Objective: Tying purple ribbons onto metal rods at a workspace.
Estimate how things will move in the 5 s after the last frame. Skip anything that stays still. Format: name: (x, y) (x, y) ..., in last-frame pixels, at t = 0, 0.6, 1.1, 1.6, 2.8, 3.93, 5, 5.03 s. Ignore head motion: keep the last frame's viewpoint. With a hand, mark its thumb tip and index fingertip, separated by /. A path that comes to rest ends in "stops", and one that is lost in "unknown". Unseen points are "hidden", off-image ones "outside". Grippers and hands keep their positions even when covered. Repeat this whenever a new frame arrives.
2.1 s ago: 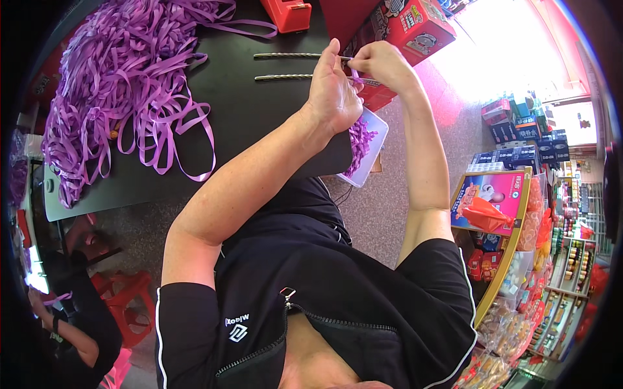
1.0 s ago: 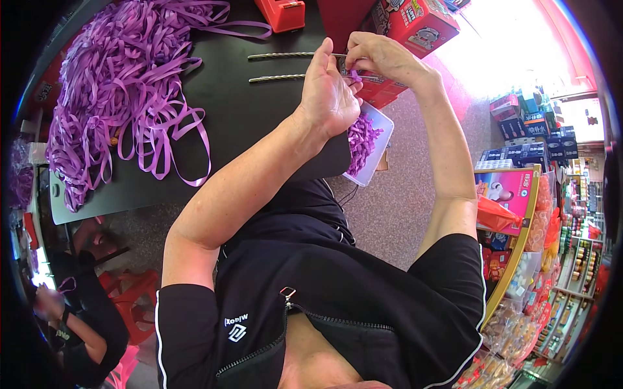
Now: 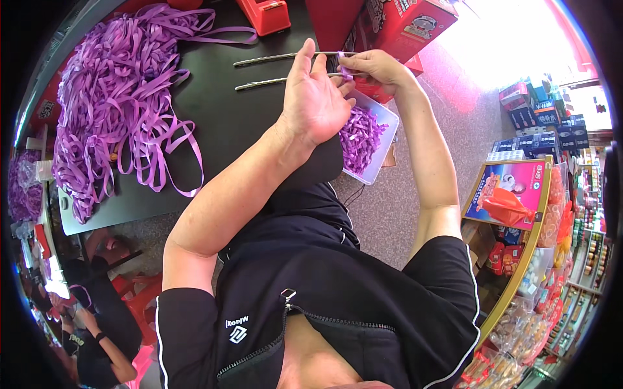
purple ribbon: (345, 67) (344, 71) (382, 79) hidden hidden hidden hidden hidden
purple ribbon: hidden hidden hidden hidden (146, 56) (449, 131) (395, 235) (393, 232)
left hand: (306, 41)/(332, 57) (343, 98)/(332, 53) (319, 116)/(294, 60) (321, 199)/(346, 167) (161, 238)/(153, 235) (142, 110)/(148, 113) (377, 182)/(390, 191) (379, 185)/(391, 194)
right hand: (341, 60)/(340, 70) (348, 50)/(333, 50) (380, 58)/(373, 56) (395, 117)/(393, 110) (166, 15)/(174, 30) (502, 136)/(491, 131) (430, 249)/(427, 237) (429, 226)/(426, 212)

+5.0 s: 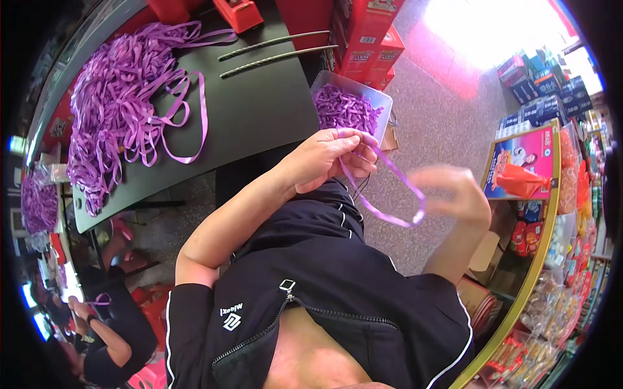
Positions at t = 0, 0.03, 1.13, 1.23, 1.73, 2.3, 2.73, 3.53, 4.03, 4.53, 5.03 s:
purple ribbon: (387, 190) (384, 186) (350, 47) (334, 38) (325, 44) (322, 45) (310, 50) (313, 54) (317, 57) (323, 52) (316, 53)
left hand: (357, 135)/(374, 145) (359, 138)/(376, 148) (344, 22)/(347, 28) (324, 17)/(328, 21) (299, 23)/(305, 23) (311, 35)/(318, 37) (297, 24)/(299, 26) (308, 36)/(305, 39) (310, 38)/(306, 41) stops
right hand: (428, 200)/(421, 187) (421, 175)/(416, 161) (361, 51)/(357, 46) (344, 45)/(341, 41) (335, 43)/(336, 40) (337, 48)/(334, 47) (319, 61)/(314, 60) (312, 45)/(305, 44) (323, 67)/(325, 61) (341, 63)/(333, 68) (330, 57)/(328, 49)

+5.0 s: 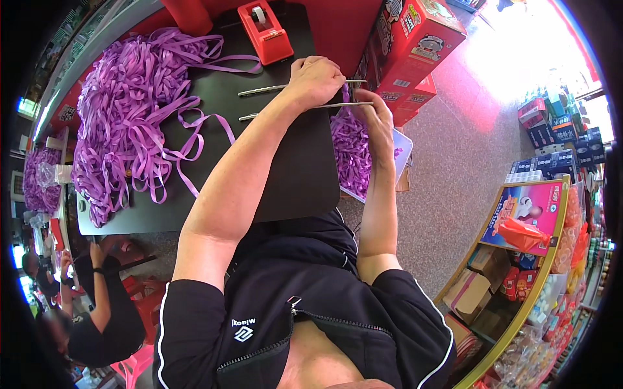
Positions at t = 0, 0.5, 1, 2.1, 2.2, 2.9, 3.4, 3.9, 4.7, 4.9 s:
purple ribbon: (346, 96) (346, 102) (342, 108) (346, 150) (352, 155) (380, 75) (340, 59) (350, 97) (356, 121) (351, 101)
right hand: (360, 104)/(359, 92) (346, 127)/(346, 122) (348, 145)/(347, 141) (348, 229)/(343, 224) (354, 246)/(348, 238) (438, 37)/(410, 24) (334, 3)/(324, 12) (336, 96)/(333, 94) (381, 175)/(370, 170) (403, 114)/(374, 107)

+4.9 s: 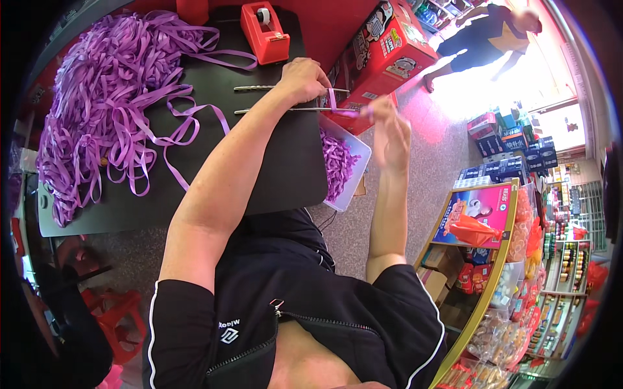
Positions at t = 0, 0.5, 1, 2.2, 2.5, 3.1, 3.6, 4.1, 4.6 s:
purple ribbon: (337, 107) (329, 87) (330, 102) stops
piece of clear tape: hidden hidden hidden hidden hidden (284, 37) (287, 38) (287, 38) (314, 56)
left hand: (325, 93)/(327, 87) (323, 94)/(323, 88) (320, 92)/(324, 85) (320, 69)/(330, 81) (324, 70)/(341, 77) (323, 72)/(346, 73) (321, 72)/(345, 68) (323, 73)/(349, 71) (312, 69)/(335, 74)
right hand: (390, 120)/(364, 113) (338, 61)/(324, 65) (338, 115)/(325, 119) (345, 55)/(339, 53) (285, 18)/(287, 29) (290, 32)/(293, 41) (288, 41)/(288, 49) (288, 42)/(288, 49) (322, 52)/(314, 61)

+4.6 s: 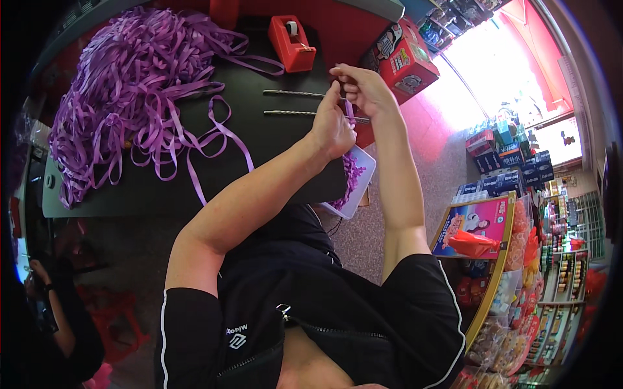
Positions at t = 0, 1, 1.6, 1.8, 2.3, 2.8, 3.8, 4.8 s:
piece of clear tape: (336, 69) (366, 109) hidden hidden hidden hidden hidden hidden
left hand: (337, 80)/(353, 87) (360, 110)/(358, 110) (364, 114)/(361, 113) (363, 114)/(361, 113) (339, 91)/(347, 97) stops
right hand: (343, 67)/(335, 74) (376, 119)/(376, 110) (367, 110)/(363, 114) (369, 113)/(366, 116) (359, 102)/(353, 104) (347, 106)/(350, 112) (361, 99)/(363, 104) (346, 117)/(335, 112)

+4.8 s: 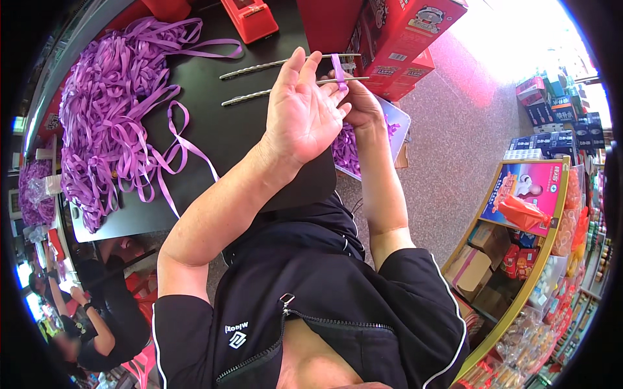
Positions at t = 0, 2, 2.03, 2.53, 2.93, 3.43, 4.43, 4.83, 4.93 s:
right hand: (345, 75)/(329, 71) (331, 72)/(322, 71) (330, 72)/(321, 71) (367, 58)/(367, 65) (333, 72)/(347, 65) (360, 64)/(364, 68) (338, 53)/(331, 53) (402, 76)/(392, 79) (392, 110)/(398, 109)

